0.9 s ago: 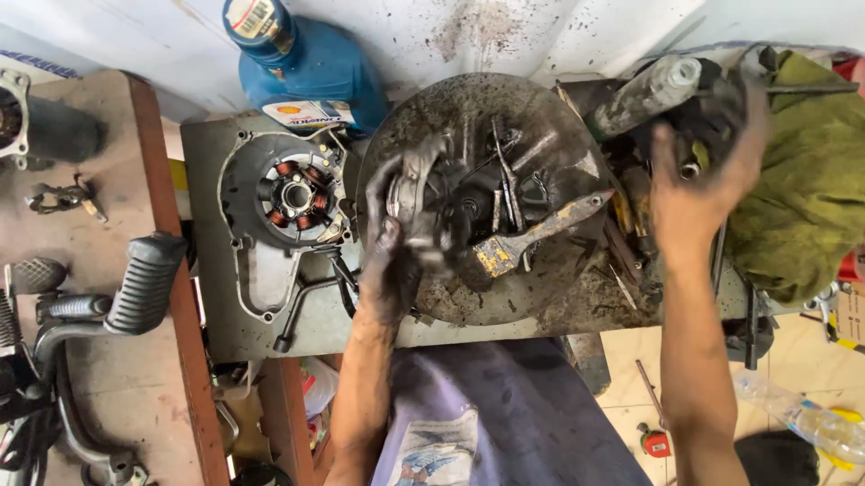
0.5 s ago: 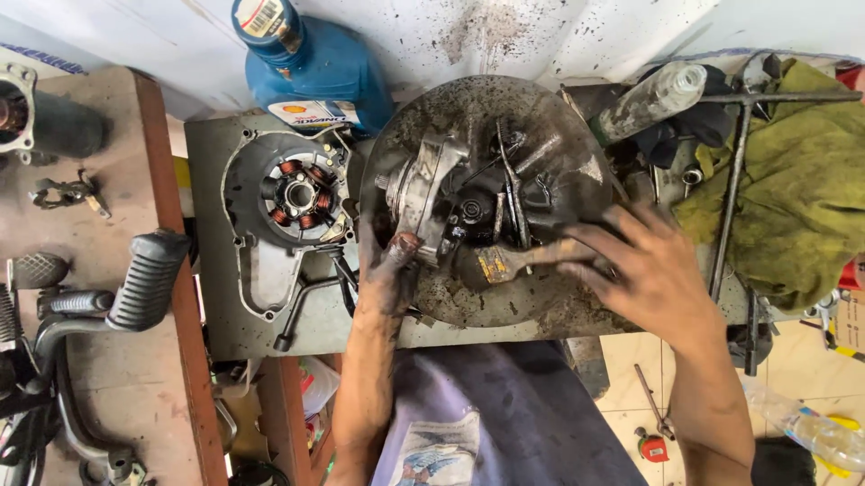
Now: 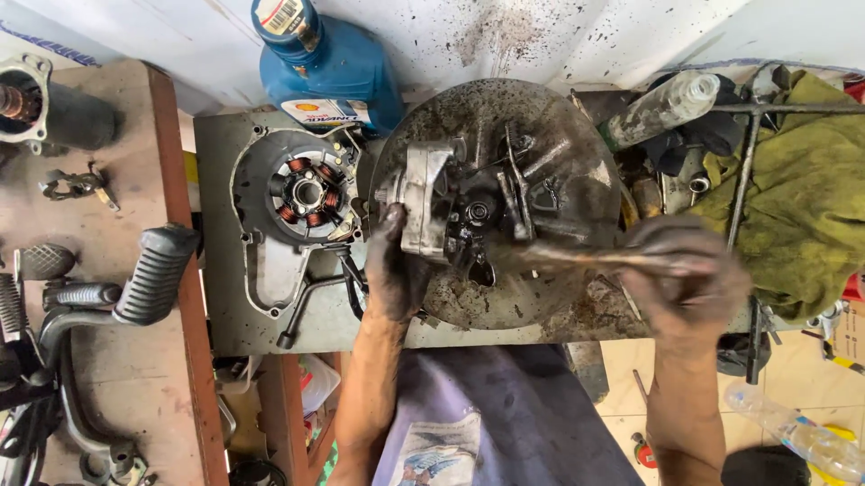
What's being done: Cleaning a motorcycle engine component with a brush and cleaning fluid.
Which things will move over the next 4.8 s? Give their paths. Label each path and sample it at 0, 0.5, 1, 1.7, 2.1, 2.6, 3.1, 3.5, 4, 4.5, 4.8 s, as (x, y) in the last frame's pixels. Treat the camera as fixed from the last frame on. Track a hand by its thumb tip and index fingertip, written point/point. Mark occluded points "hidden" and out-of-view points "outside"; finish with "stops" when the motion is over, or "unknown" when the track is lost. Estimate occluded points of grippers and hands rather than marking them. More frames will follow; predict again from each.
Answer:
grey metal engine component: (430, 200) (451, 212) (458, 245) (468, 243) (479, 245) (478, 231) (470, 240) (471, 249) (467, 251) stops
wide paintbrush with worn yellow handle: (595, 259) (690, 245) (660, 219) (588, 228) (586, 219) stops
thin brush with silvery handle: hidden hidden hidden hidden hidden (597, 264) (586, 300) (595, 276) (605, 261) (597, 299) (596, 277)
left hand: (389, 217)/(406, 180) (412, 225)/(428, 182) (415, 223)/(494, 172) (449, 246)/(485, 185) (438, 237)/(485, 193) (453, 247)/(498, 177) (463, 241)/(463, 192) (464, 253)/(473, 195) (462, 264)/(470, 202) (466, 259)/(464, 205) (466, 268)/(469, 209)
right hand: (612, 277)/(645, 249) (754, 290)/(834, 299) (755, 263)/(776, 249) (626, 206)/(697, 179) (561, 247)/(558, 215) (585, 265)/(600, 238) (597, 307)/(603, 284) (585, 276)/(602, 264) (604, 256)/(670, 251) (586, 283)/(605, 279) (597, 289)/(608, 279)

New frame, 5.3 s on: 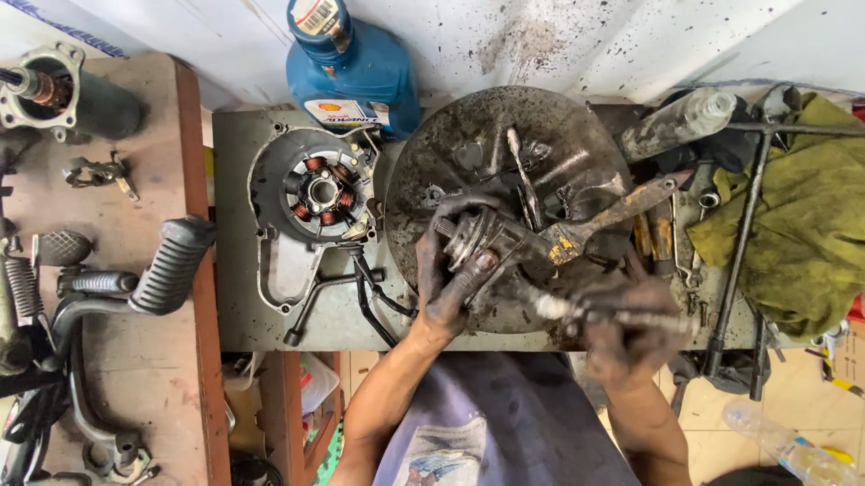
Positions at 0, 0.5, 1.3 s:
thin brush with silvery handle: (605, 315) (595, 280) (602, 286)
right hand: (596, 329)/(599, 318) (593, 282)/(603, 274) (598, 273)/(599, 274)

